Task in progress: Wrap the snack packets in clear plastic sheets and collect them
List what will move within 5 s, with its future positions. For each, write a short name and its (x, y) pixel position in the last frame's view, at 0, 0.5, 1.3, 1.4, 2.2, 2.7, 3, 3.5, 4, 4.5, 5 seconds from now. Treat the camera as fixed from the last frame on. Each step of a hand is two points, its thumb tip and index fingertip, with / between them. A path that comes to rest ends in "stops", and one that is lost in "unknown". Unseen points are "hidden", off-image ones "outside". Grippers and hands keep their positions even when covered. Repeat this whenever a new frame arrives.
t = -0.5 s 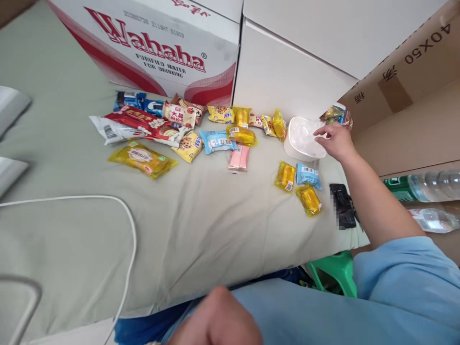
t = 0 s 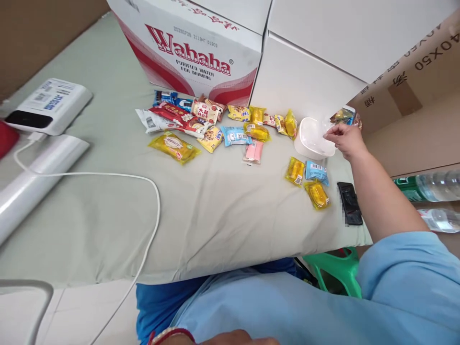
clear plastic sheet: (321, 137) (269, 200) (211, 237) (210, 237) (242, 226) (244, 223) (237, 223) (245, 237) (249, 257) (252, 237) (239, 225)
right hand: (323, 135)/(328, 135) (279, 203)/(286, 198) (313, 129)/(313, 136) (311, 139)/(311, 142) (248, 231)/(250, 231) (261, 233)/(262, 223) (244, 231)/(238, 231) (269, 217)/(271, 217) (264, 249)/(264, 245) (287, 216)/(290, 214) (279, 203)/(284, 203)

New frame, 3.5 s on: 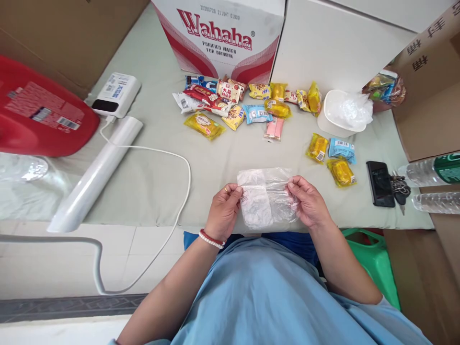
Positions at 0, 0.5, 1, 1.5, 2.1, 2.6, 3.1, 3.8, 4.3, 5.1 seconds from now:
clear plastic sheet: (266, 197) (270, 209) (271, 197) (259, 189) (240, 190) (230, 192) (242, 176) (234, 169) (247, 171) (247, 171)
clear round plastic tub: hidden hidden (132, 41) (132, 41) (132, 41) (132, 41) (132, 41) (132, 41) (132, 41) (194, 60)
left hand: (244, 186)/(240, 191) (281, 209)/(270, 178) (251, 195)/(245, 180) (219, 182)/(206, 173) (283, 191)/(281, 193) (269, 181)/(269, 185) (199, 147)/(196, 153) (212, 171)/(214, 162) (211, 186)/(214, 169) (213, 186)/(212, 169)
right hand: (288, 183)/(290, 186) (283, 204)/(283, 205) (306, 182)/(309, 185) (298, 174)/(303, 176) (292, 169)/(290, 172) (277, 184)/(277, 184) (294, 154)/(298, 155) (258, 160)/(267, 141) (246, 98)/(247, 103) unknown

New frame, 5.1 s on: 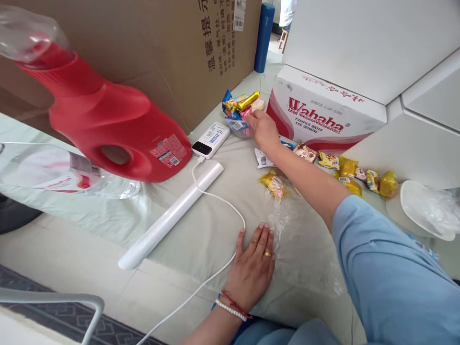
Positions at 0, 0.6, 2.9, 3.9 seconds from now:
clear round plastic tub: (283, 130) (328, 155) outside outside
left hand: (274, 255)/(275, 233) (274, 255)/(274, 232) (271, 252)/(279, 231) (280, 267)/(286, 245)

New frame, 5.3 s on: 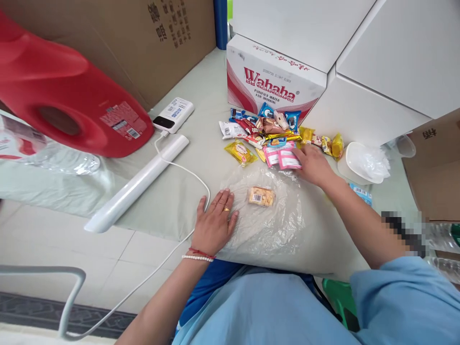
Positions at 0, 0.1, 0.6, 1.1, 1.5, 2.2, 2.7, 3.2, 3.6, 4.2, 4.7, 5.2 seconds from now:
pink and white snack packet: (290, 159) (304, 168) (316, 180) stops
light blue snack packet: (277, 143) (277, 143) (277, 141) (259, 197) (258, 199) (274, 208) stops
left hand: (236, 212)/(236, 194) (236, 211)/(236, 194) (236, 212)/(236, 193) (236, 211)/(236, 194) (235, 211)/(236, 195) (227, 223)/(237, 206) (219, 228)/(254, 226) (235, 225)/(235, 229) (237, 222)/(245, 218) (258, 218)/(249, 196) (227, 198)/(225, 194) (235, 228)/(244, 210)
right hand: (294, 166)/(292, 151) (309, 174)/(305, 159) (279, 143)/(273, 137) (257, 190)/(253, 185) (257, 208)/(253, 187) (286, 236)/(280, 215) (293, 236)/(287, 233) (308, 243)/(301, 242) (317, 230)/(310, 230) (303, 202)/(301, 204) (297, 192)/(297, 194) (296, 189)/(297, 193)

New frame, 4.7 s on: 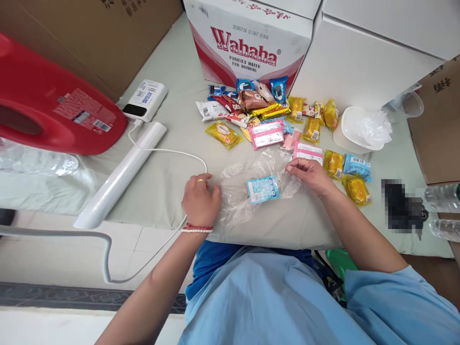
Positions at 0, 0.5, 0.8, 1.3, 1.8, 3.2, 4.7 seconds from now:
clear plastic sheet: (259, 188) (258, 187) (258, 181) (254, 179) (255, 179) (254, 188) (258, 181)
left hand: (214, 183)/(212, 179) (224, 212)/(232, 193) (229, 194)/(228, 200) (221, 188)/(219, 178) (229, 193)/(246, 181) (229, 186)/(226, 183) (261, 180)/(251, 176)
right hand: (286, 169)/(287, 171) (285, 166)/(288, 170) (283, 165)/(288, 170) (270, 154)/(265, 152) (238, 155)/(239, 158) (255, 200)/(249, 197) (266, 184)/(265, 188)

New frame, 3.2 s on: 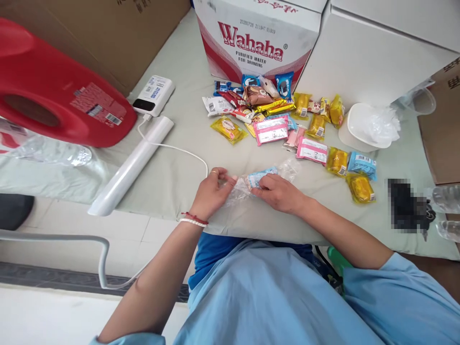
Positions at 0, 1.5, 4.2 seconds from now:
clear plastic sheet: (257, 183) (263, 176) (410, 154)
pale orange snack packet: (244, 182) hidden (404, 158)
left hand: (232, 179)/(230, 177) (264, 175)/(255, 170) (249, 204)/(254, 202)
right hand: (257, 194)/(252, 192) (269, 179)/(268, 183) (397, 145)/(392, 142)

